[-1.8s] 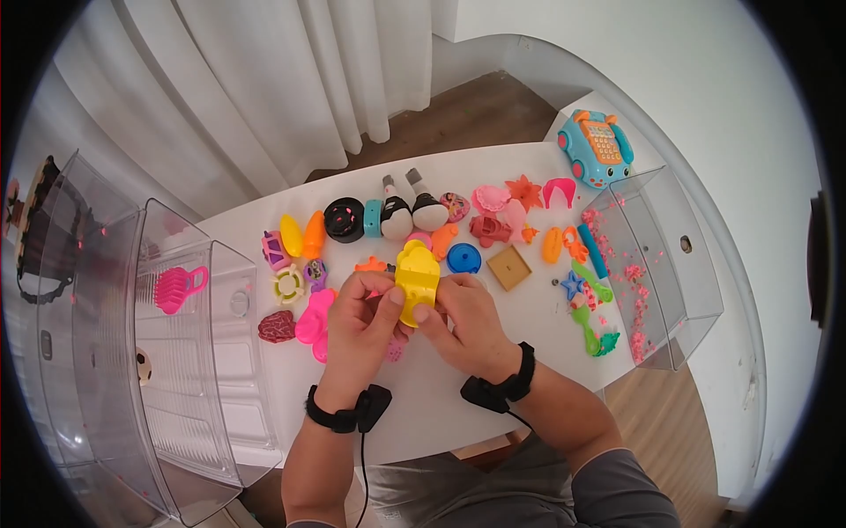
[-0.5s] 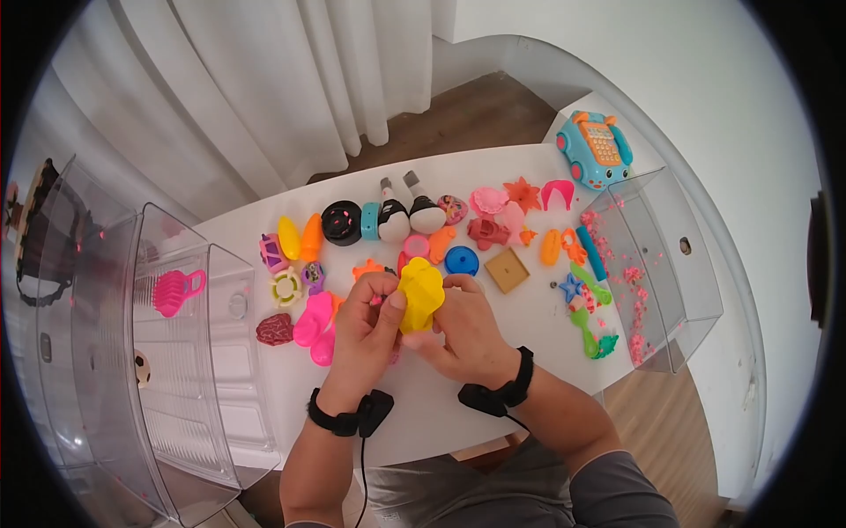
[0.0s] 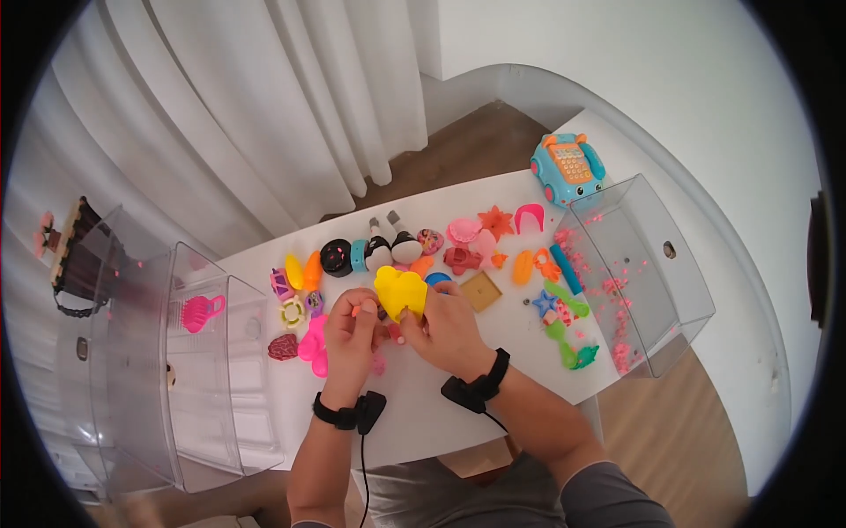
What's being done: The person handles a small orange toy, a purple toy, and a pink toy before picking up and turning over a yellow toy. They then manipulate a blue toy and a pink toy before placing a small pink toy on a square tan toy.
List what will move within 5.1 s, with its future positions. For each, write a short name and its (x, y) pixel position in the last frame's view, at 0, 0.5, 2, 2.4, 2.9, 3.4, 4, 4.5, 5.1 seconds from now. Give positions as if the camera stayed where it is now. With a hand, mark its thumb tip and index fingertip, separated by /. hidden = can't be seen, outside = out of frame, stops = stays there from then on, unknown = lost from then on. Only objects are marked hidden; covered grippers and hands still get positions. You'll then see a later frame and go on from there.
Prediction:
yellow toy shoe: (391, 292) (429, 273) (430, 284) (432, 285) (430, 286) (429, 290) (427, 304) (435, 303) (409, 306)
yellow toy shoe: (411, 293) (450, 273) (452, 279) (452, 281) (451, 282) (451, 285) (446, 296) (457, 295) (433, 304)
left hand: (371, 299)/(378, 307) (334, 347)/(342, 368) (349, 333)/(360, 348) (353, 334)/(361, 347) (353, 335)/(361, 346) (348, 340)/(360, 351) (345, 344)/(359, 356) (378, 321)/(389, 334) (404, 314)/(410, 318)
right hand: (405, 315)/(416, 307) (434, 294)/(444, 290) (438, 299)/(447, 305) (438, 303)/(446, 304) (438, 302)/(448, 308) (439, 305)/(449, 311) (435, 318)/(446, 323) (446, 317)/(453, 322) (420, 325)/(427, 331)

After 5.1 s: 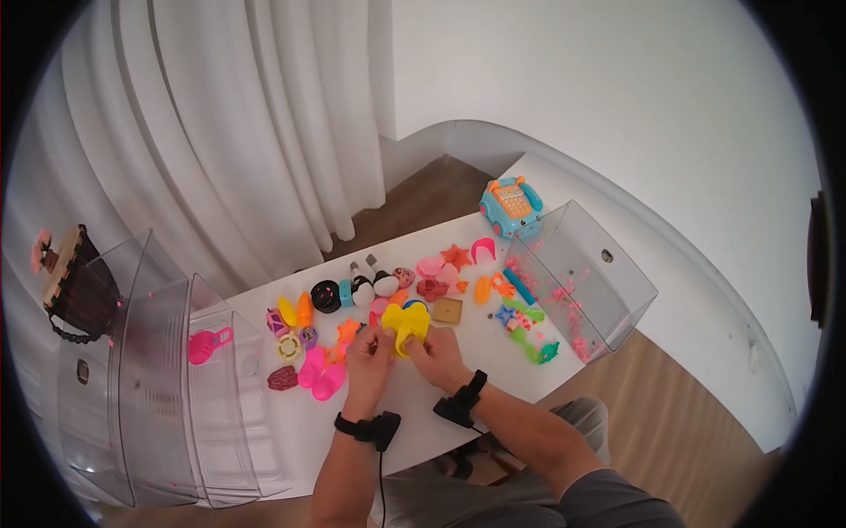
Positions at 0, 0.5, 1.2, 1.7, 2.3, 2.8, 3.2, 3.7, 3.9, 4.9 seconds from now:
yellow toy shoe: (397, 325) (356, 322) (380, 320) (364, 325) (380, 326) (378, 323) (359, 326) (385, 329) (383, 324) (374, 328)
yellow toy shoe: (416, 321) (380, 317) (390, 317) (390, 320) (391, 318) (394, 320) (396, 313) (392, 319) (393, 321) (385, 316)
left hand: (394, 331)/(398, 336) (341, 322)/(357, 328) (371, 326)/(374, 326) (347, 325)/(356, 328) (365, 325)/(371, 323) (376, 324)/(378, 323) (345, 324)/(356, 322) (375, 324)/(383, 323) (377, 325)/(378, 324) (356, 322)/(366, 323)
right hand: (408, 338)/(414, 345) (376, 329)/(382, 341) (382, 328)/(388, 329) (392, 321)/(391, 327) (383, 332)/(393, 336) (385, 329)/(390, 335) (394, 318)/(399, 331) (384, 334)/(393, 341) (379, 341)/(392, 334) (390, 326)/(392, 328)

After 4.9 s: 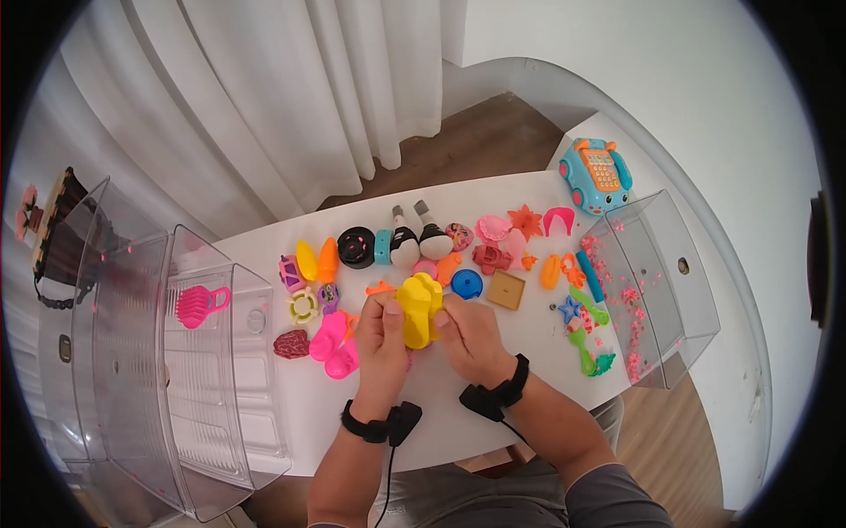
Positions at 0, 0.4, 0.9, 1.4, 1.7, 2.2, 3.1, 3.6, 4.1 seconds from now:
yellow toy shoe: (415, 312) (411, 311) (406, 314) (389, 316) (377, 314) (379, 312) (379, 314) (389, 313) (419, 309)
yellow toy shoe: (432, 298) (425, 305) (419, 306) (401, 306) (388, 306) (390, 305) (390, 307) (401, 307) (434, 307)
left hand: (392, 302)/(405, 301) (396, 303)/(408, 309) (389, 302)/(400, 314) (366, 302)/(382, 315) (353, 299)/(370, 309) (357, 296)/(374, 303) (358, 298)/(374, 303) (362, 299)/(380, 309) (402, 307)/(411, 311)
right hand: (437, 314)/(438, 314) (434, 328)/(437, 324) (432, 328)/(438, 325) (410, 391)/(424, 394) (419, 508)/(435, 466) outside/(446, 495) outside/(450, 496) (447, 504)/(435, 472) (419, 332)/(439, 332)

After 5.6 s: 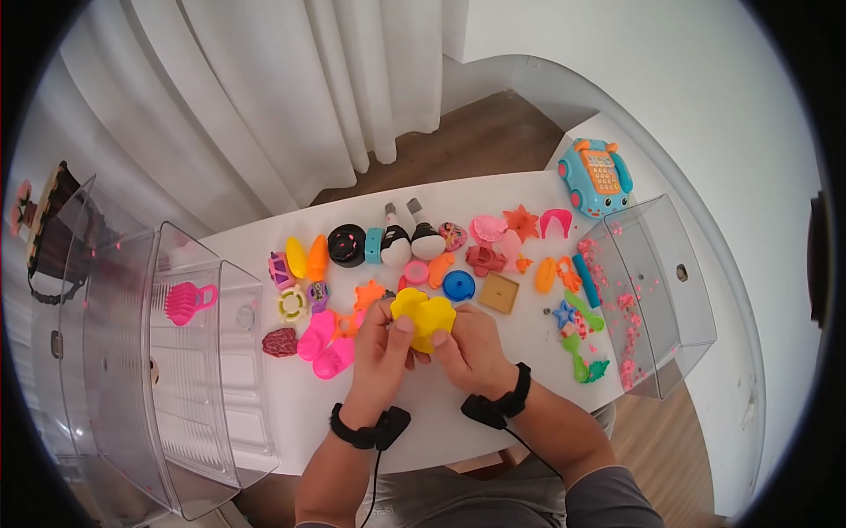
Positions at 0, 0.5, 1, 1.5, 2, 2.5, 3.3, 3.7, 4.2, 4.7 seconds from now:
yellow toy shoe: (410, 314) (407, 317) (425, 324) (412, 317) (397, 310) (416, 317) (398, 314) (400, 310) (405, 306) (403, 300)
yellow toy shoe: (435, 321) (444, 315) (440, 315) (428, 312) (433, 304) (428, 303) (437, 304) (435, 303) (433, 291) (426, 302)
left hand: (406, 314)/(412, 312) (388, 307)/(400, 317) (409, 314)/(415, 319) (403, 313)/(404, 318) (373, 300)/(388, 308) (399, 308)/(401, 308) (382, 303)/(397, 308) (382, 304)/(400, 308) (393, 304)/(403, 307) (418, 318)/(408, 309)
right hand: (428, 338)/(432, 341) (444, 322)/(446, 337) (436, 334)/(430, 333) (420, 336)/(438, 337) (435, 319)/(446, 329) (413, 351)/(426, 338) (433, 325)/(436, 325) (440, 317)/(444, 319) (436, 323)/(438, 305) (433, 325)/(424, 300)

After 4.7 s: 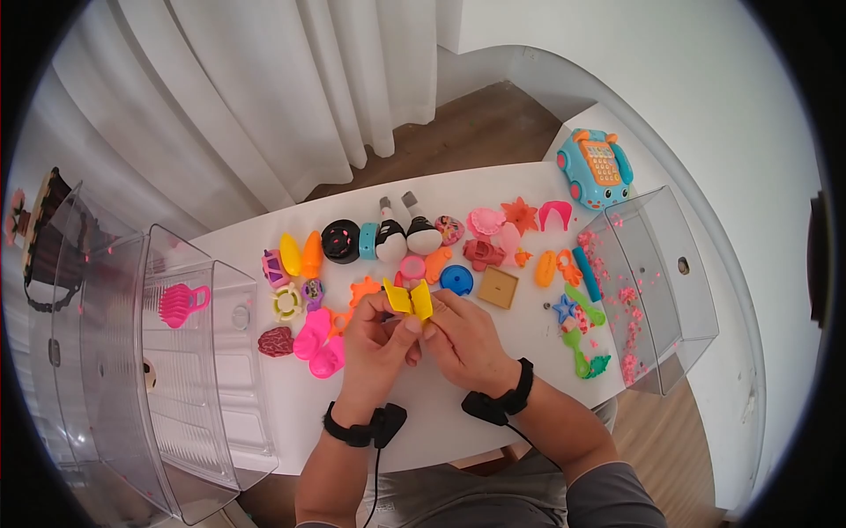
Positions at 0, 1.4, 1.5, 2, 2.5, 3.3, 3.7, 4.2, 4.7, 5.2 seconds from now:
yellow toy shoe: (422, 300) (419, 290) (421, 290) (428, 291) (435, 284) (427, 294) (432, 291) (430, 287) (422, 297) (434, 285)
left hand: (414, 316)/(404, 306) (405, 311)/(399, 299) (403, 311)/(398, 299) (394, 308)/(392, 294) (395, 308)/(393, 302) (409, 311)/(405, 290) (392, 304)/(407, 304) (397, 304)/(408, 309) (407, 308)/(406, 310) (387, 301)/(398, 303)
right hand: (430, 323)/(420, 297) (424, 327)/(431, 319) (426, 326)/(433, 318) (431, 313)/(442, 314) (438, 306)/(447, 313) (432, 314)/(442, 319) (440, 305)/(445, 316) (436, 309)/(433, 314) (420, 328)/(426, 322) (440, 307)/(447, 318)

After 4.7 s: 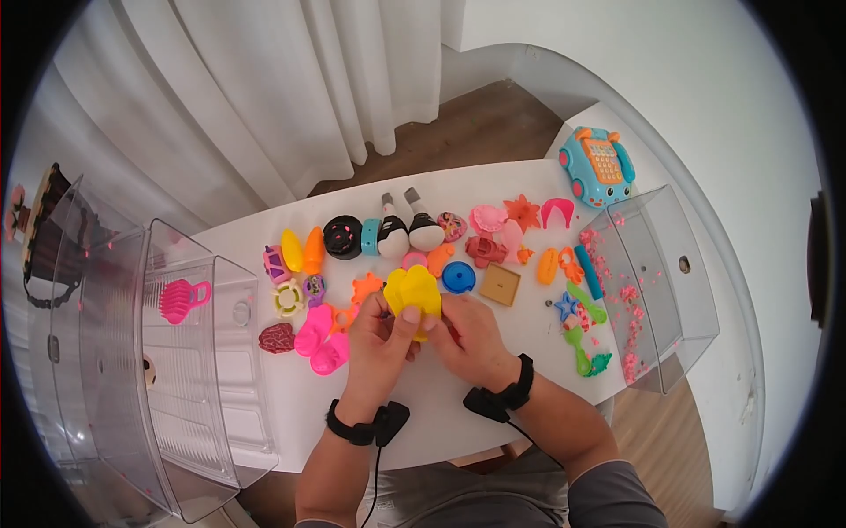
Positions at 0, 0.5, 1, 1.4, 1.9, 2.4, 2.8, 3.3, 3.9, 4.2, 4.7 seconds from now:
yellow toy shoe: (424, 293) (437, 282) (432, 276) (439, 283) (441, 284) (433, 292) (423, 306) (429, 291) stops
left hand: (410, 304)/(409, 306) (390, 297)/(401, 299) (402, 304)/(396, 297) (416, 310)/(410, 296) (404, 304)/(405, 302) (429, 320)/(415, 300) (434, 326)/(409, 308) (386, 296)/(397, 305) (405, 308)/(403, 300) (408, 307)/(404, 298) (418, 314)/(412, 299)
right hand: (423, 324)/(429, 318) (443, 303)/(449, 314) (441, 304)/(444, 313) (440, 315)/(436, 322) (447, 299)/(450, 311) (425, 331)/(427, 320) (423, 332)/(433, 322) (441, 302)/(448, 310) (434, 314)/(437, 317) (428, 324)/(430, 323) (423, 327)/(430, 318)

